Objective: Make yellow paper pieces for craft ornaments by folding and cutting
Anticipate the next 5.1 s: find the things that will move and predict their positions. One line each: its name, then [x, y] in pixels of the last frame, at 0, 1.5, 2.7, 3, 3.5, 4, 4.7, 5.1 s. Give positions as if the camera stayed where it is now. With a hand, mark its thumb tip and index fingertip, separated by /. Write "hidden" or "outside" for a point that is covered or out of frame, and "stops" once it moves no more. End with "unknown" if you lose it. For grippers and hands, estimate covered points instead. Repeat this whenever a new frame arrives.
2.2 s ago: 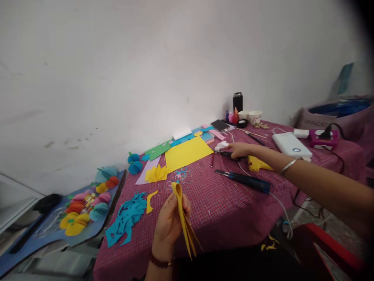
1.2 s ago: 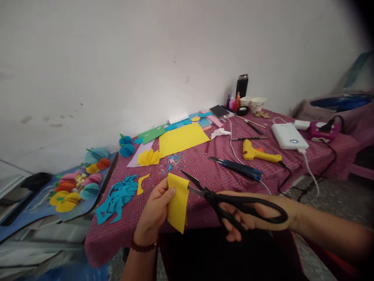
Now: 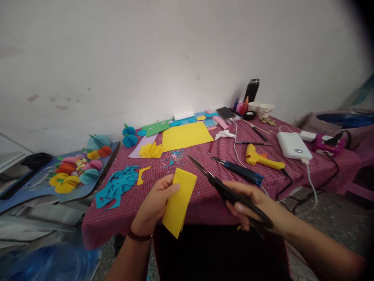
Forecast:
black-handled scissors: [227, 192] [219, 167] stops
folded yellow paper strip: [179, 201] [184, 177] [196, 179] [199, 181] [196, 188] [197, 191] [195, 196] [177, 167]
left hand: [182, 186]/[184, 182] [174, 175]/[173, 181] [182, 187]/[196, 182] [192, 198]/[202, 191] [185, 185]/[180, 199] [186, 185]/[182, 193] [185, 189]/[182, 194] [169, 172]/[165, 177]
right hand: [229, 205]/[214, 189] [186, 166]/[189, 170] [192, 168]/[186, 164] [199, 171]/[189, 171] [195, 184]/[181, 183] [196, 187]/[182, 184] [192, 193]/[189, 203] [198, 175]/[193, 166]

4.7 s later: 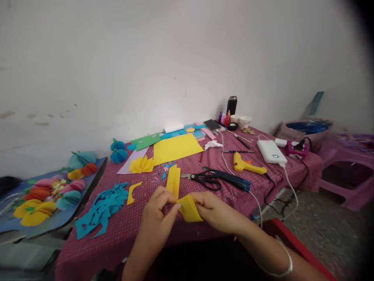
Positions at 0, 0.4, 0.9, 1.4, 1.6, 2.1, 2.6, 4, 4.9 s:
black-handled scissors: [202, 178] [202, 178] [198, 178] [197, 207] [194, 203] [189, 196] [187, 196] [198, 176] [201, 179]
folded yellow paper strip: [190, 208] [169, 180] [153, 172] [153, 173] [156, 173] [162, 175] [162, 174] [130, 178] [132, 180]
folded yellow paper strip: [173, 182] [173, 182] [173, 182] [173, 182] [173, 182] [173, 182] [173, 182] [173, 182] [184, 198]
left hand: [179, 202]/[177, 208] [162, 186]/[158, 191] [152, 185]/[150, 183] [153, 186]/[156, 183] [155, 185]/[158, 183] [162, 183]/[160, 184] [163, 183]/[160, 183] [148, 179]/[144, 186] [186, 195]/[186, 189]
right hand: [187, 205]/[184, 216] [191, 186]/[186, 177] [208, 181]/[200, 176] [223, 217]/[193, 206] [213, 210]/[189, 204] [209, 198]/[185, 197] [199, 207]/[186, 204] [206, 184]/[199, 175] [190, 191]/[191, 196]

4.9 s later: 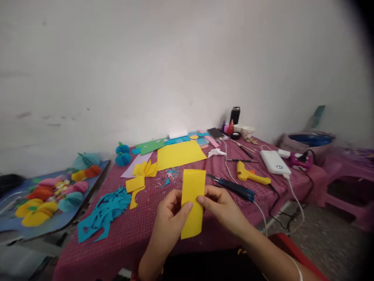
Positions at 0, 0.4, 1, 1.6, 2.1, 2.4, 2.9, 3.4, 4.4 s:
folded yellow paper strip: [192, 203] [197, 224] [197, 215] [198, 216] [201, 213] [200, 210] [203, 209] [196, 209] [210, 227]
left hand: [192, 201]/[192, 195] [193, 198]/[190, 194] [198, 200]/[194, 195] [200, 208]/[199, 197] unknown
right hand: [197, 197]/[197, 202] [201, 201]/[197, 195] [208, 229]/[195, 227] [206, 207]/[206, 221] [208, 203]/[212, 218] [209, 202]/[214, 218] [212, 202]/[215, 218] [210, 204]/[210, 202] [211, 220]/[210, 226]

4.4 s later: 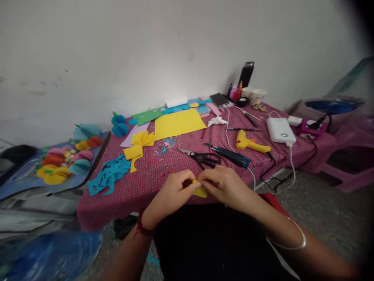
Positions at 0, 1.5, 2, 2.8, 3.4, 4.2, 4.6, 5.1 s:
black-handled scissors: [200, 157] [200, 157] [198, 158] [204, 178] [202, 178] [205, 175] [205, 177] [206, 163]
folded yellow paper strip: [199, 190] [189, 179] [159, 160] [156, 159] [167, 166] [171, 165] [172, 165] [166, 162]
left hand: [200, 185]/[195, 191] [192, 176]/[193, 185] [168, 163]/[167, 165] [157, 161]/[155, 151] [168, 171]/[171, 167] [171, 171]/[174, 167] [174, 171]/[176, 168] [161, 168]/[163, 164]
right hand: [201, 184]/[200, 188] [200, 184]/[196, 188] [207, 166]/[203, 162] [229, 191]/[200, 179] [229, 181]/[196, 185] [226, 185]/[199, 181] [227, 189]/[200, 185] [209, 178]/[199, 166]

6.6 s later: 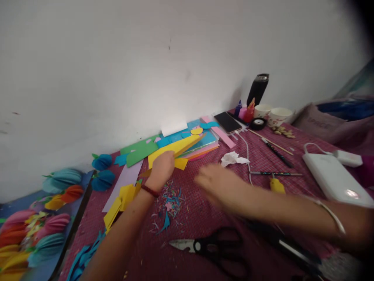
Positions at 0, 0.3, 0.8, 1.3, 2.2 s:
black-handled scissors: [210, 247] [200, 249] [221, 147] [222, 152] [222, 152]
large yellow paper sheet: [174, 149] [154, 109] [179, 226] outside outside
left hand: [171, 156]/[173, 159] [129, 125]/[136, 132] outside/[178, 242] outside outside
right hand: [203, 193]/[198, 188] [198, 268]/[194, 246] [215, 146]/[214, 144] [242, 215]/[218, 203] outside

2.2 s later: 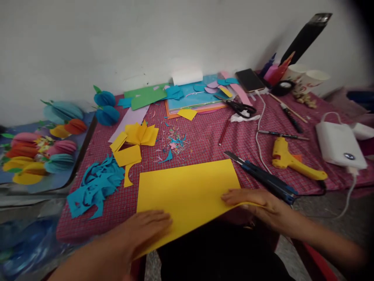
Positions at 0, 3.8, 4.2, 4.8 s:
large yellow paper sheet: [190, 199] [198, 192] [198, 192] [189, 191]
left hand: outside/[168, 225] [140, 191]/[140, 198] stops

